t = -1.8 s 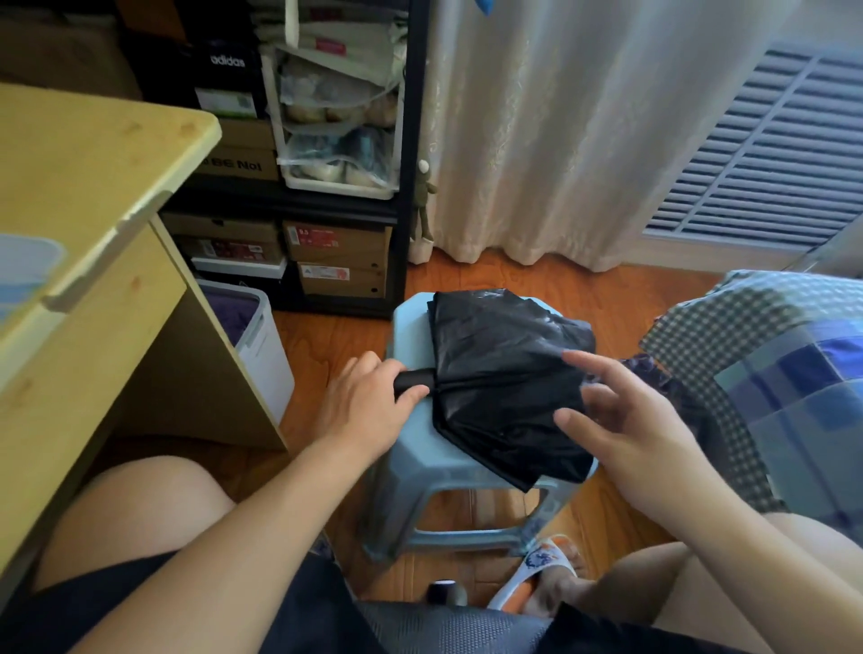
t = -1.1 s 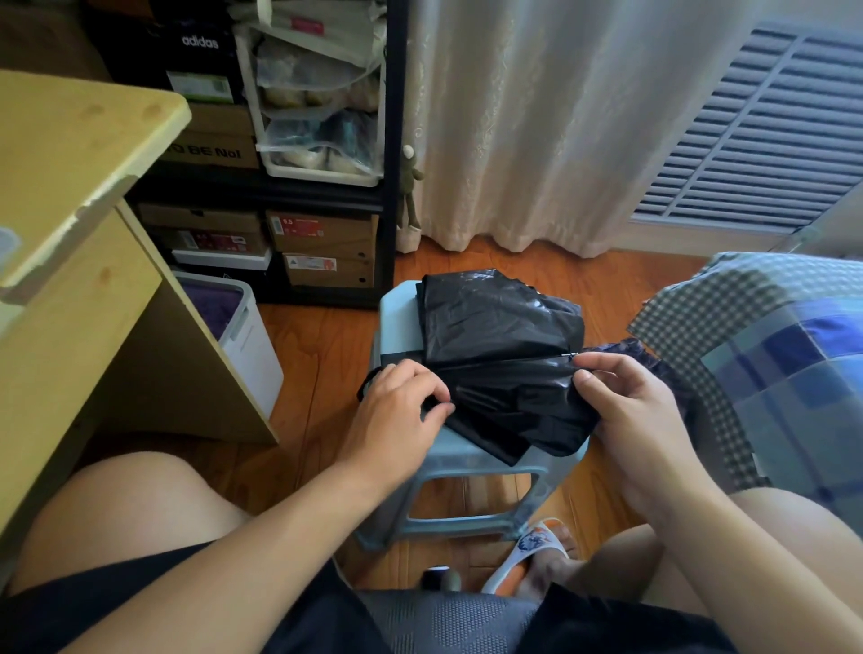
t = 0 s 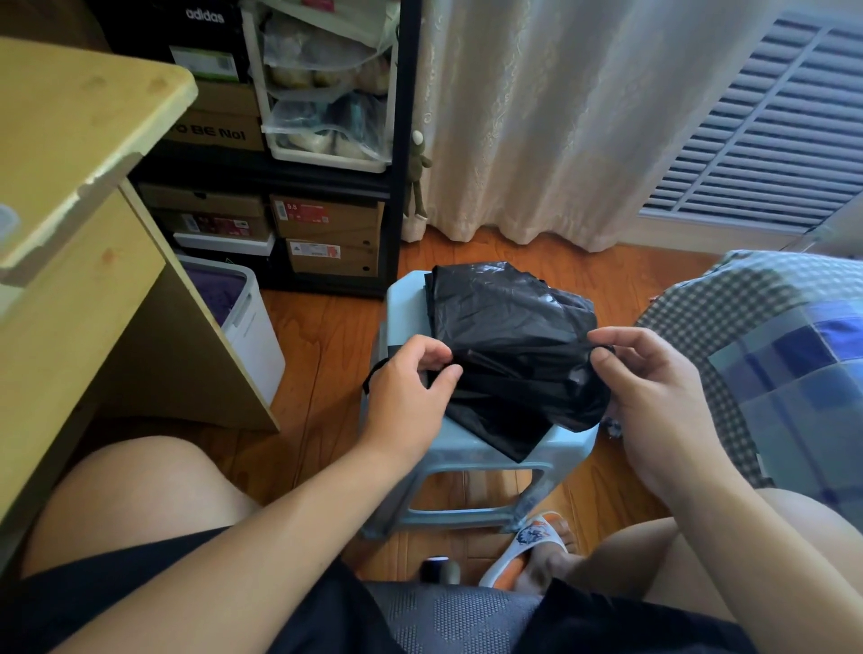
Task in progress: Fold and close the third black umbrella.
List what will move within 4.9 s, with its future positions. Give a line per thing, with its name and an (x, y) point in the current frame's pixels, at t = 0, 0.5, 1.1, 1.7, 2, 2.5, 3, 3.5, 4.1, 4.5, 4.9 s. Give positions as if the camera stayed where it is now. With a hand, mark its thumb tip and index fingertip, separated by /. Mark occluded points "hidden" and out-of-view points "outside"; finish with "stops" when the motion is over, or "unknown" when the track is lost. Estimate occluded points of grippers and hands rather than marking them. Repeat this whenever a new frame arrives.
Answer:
left hand: (457, 365)/(453, 357) (491, 372)/(490, 338) (460, 345)/(464, 325) (462, 333)/(461, 280) (433, 310)/(431, 286) (464, 345)/(462, 339) (451, 346)/(448, 337) (459, 372)/(448, 370) (473, 353)/(481, 325) (463, 344)/(475, 335) (471, 309)/(470, 285)
right hand: (597, 353)/(586, 341) (585, 364)/(575, 351) (592, 333)/(589, 313) (605, 310)/(597, 301) (609, 311)/(597, 305) (574, 360)/(572, 283) (580, 351)/(569, 336) (584, 342)/(573, 335) (591, 341)/(580, 334) (579, 349)/(567, 331) (552, 271)/(548, 271)

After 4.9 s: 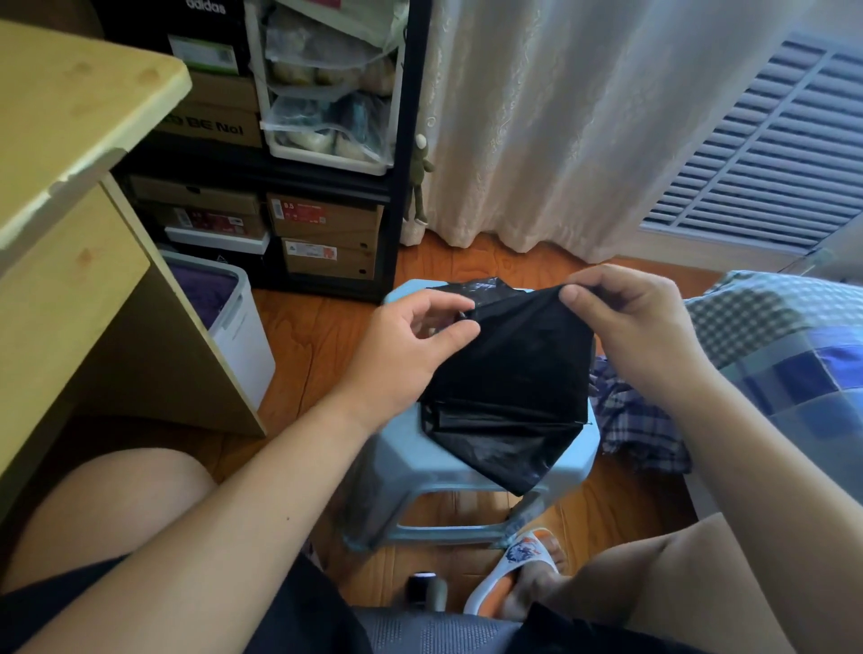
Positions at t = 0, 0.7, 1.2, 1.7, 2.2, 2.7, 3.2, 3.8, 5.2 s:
black folding umbrella: (510, 383) (510, 362) (521, 368) (521, 370) (521, 371) (524, 369) (524, 370) (517, 384) (484, 369)
left hand: (472, 327)/(472, 302) (442, 296)/(451, 297) (485, 329)/(479, 285) (491, 348)/(462, 322) (486, 344)/(486, 335) (496, 331)/(498, 334) (486, 343)/(488, 313) (488, 359)/(485, 296) (393, 261)/(399, 257)
right hand: (559, 290)/(555, 291) (558, 282)/(554, 284) (572, 300)/(570, 297) (583, 306)/(574, 302) (578, 305)/(575, 298) (582, 306)/(573, 307) (586, 315)/(582, 316) (596, 320)/(590, 322) (538, 335)/(546, 325)

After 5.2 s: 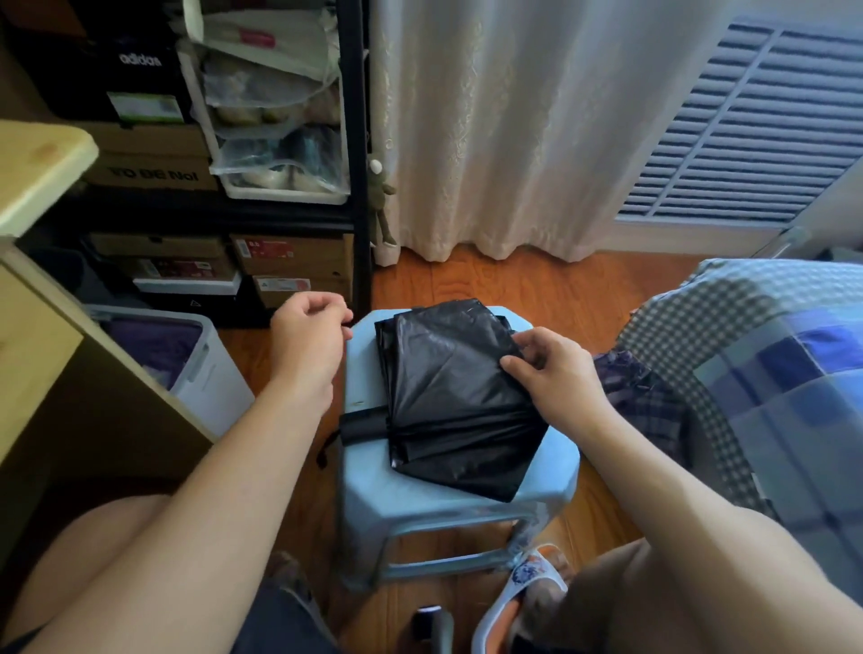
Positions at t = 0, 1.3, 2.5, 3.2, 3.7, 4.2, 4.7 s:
left hand: (341, 301)/(346, 296) (379, 400)/(397, 361) (384, 413)/(396, 368) (384, 412)/(396, 369) (382, 412)/(395, 370) (381, 422)/(396, 374) (381, 421)/(396, 375)
right hand: (503, 357)/(510, 346) (547, 425)/(557, 414) (553, 404)/(571, 409) (555, 391)/(565, 376) (558, 384)/(556, 411) (572, 363)/(569, 387) (609, 349)/(601, 348)

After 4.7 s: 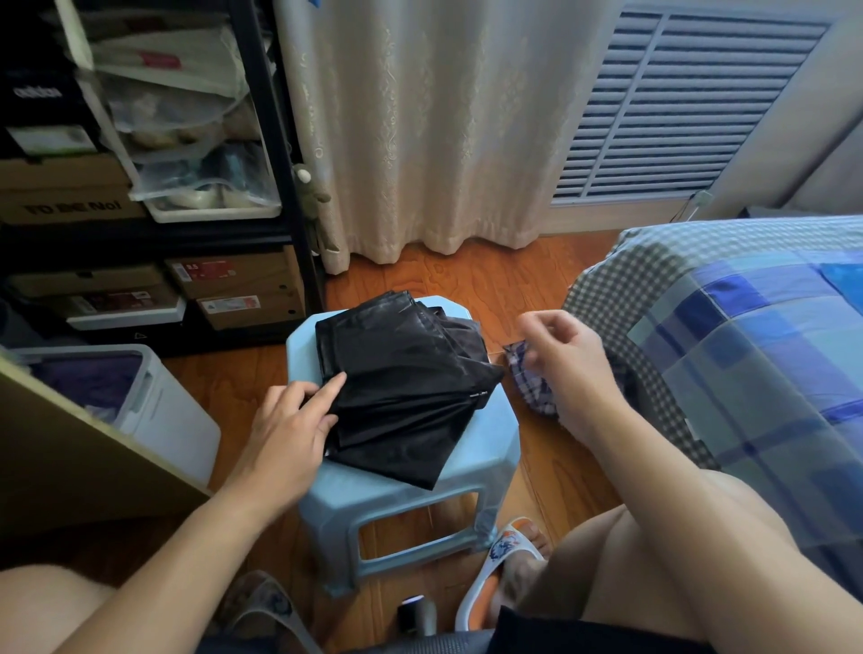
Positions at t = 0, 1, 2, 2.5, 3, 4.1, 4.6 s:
black folding umbrella: (401, 387) (401, 410) (394, 379) (385, 364) (391, 394) (404, 390) (398, 393)
left hand: (326, 419)/(335, 373) (320, 416)/(338, 373) (329, 403)/(319, 372) (309, 403)/(308, 391) (288, 399)/(278, 421) (345, 387)/(322, 332) (332, 381)/(307, 345)
right hand: (522, 318)/(517, 319) (497, 365)/(495, 364) (503, 343)/(518, 383) (430, 401)/(465, 425) (440, 379)/(451, 392) (452, 307)/(442, 304) (446, 313)/(427, 301)

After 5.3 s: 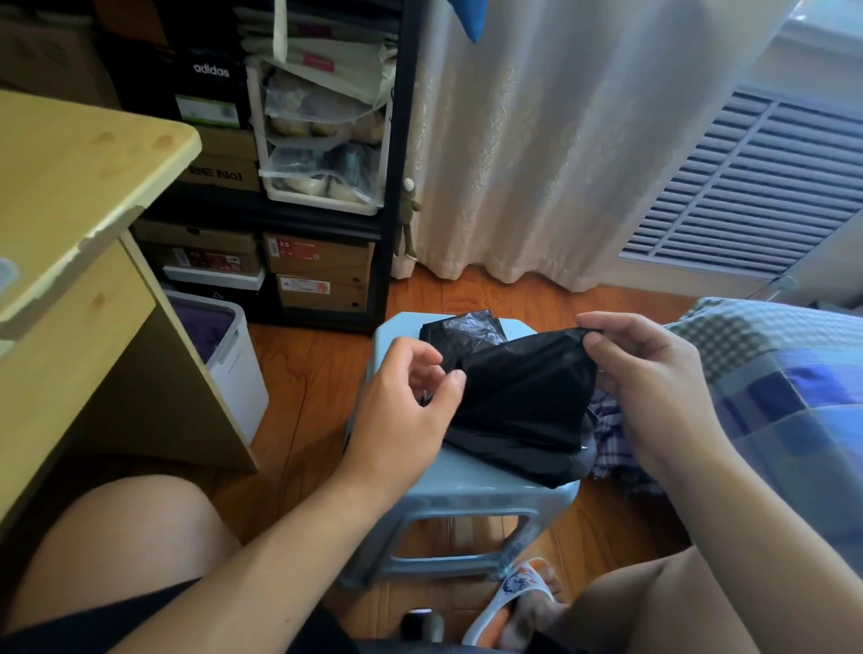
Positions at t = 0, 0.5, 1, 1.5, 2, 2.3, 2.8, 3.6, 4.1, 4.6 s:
left hand: (456, 372)/(442, 361) (461, 363)/(472, 327) (445, 348)/(457, 330) (445, 348)/(437, 339) (461, 365)/(455, 335) (470, 376)/(482, 340) (471, 368)/(477, 338) (471, 383)/(487, 344) (444, 355)/(441, 329) (478, 365)/(473, 322)

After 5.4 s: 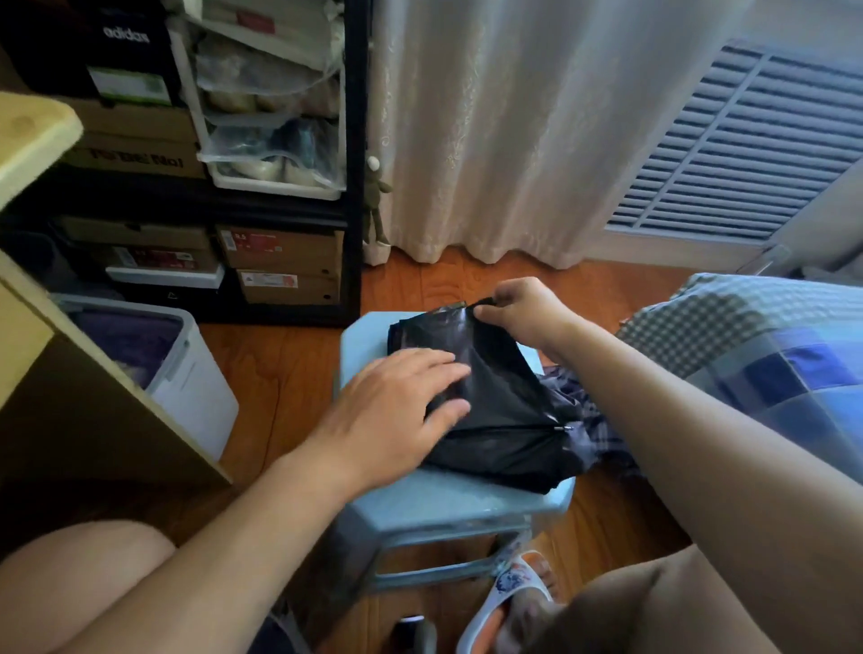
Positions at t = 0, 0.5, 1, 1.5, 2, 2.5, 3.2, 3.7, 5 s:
left hand: (464, 396)/(469, 365) (441, 424)/(413, 370) (389, 453)/(383, 422) (387, 443)/(380, 414) (391, 445)/(382, 416) (393, 443)/(383, 415) (398, 447)/(388, 417) (433, 356)/(424, 340) (427, 326)/(441, 299)
right hand: (474, 312)/(492, 322) (579, 427)/(581, 436) (563, 443)/(588, 452) (588, 420)/(600, 433) (604, 406)/(598, 404) (590, 398)/(582, 397) (596, 398)/(578, 393) (592, 403)/(587, 387) (571, 392)/(567, 394)

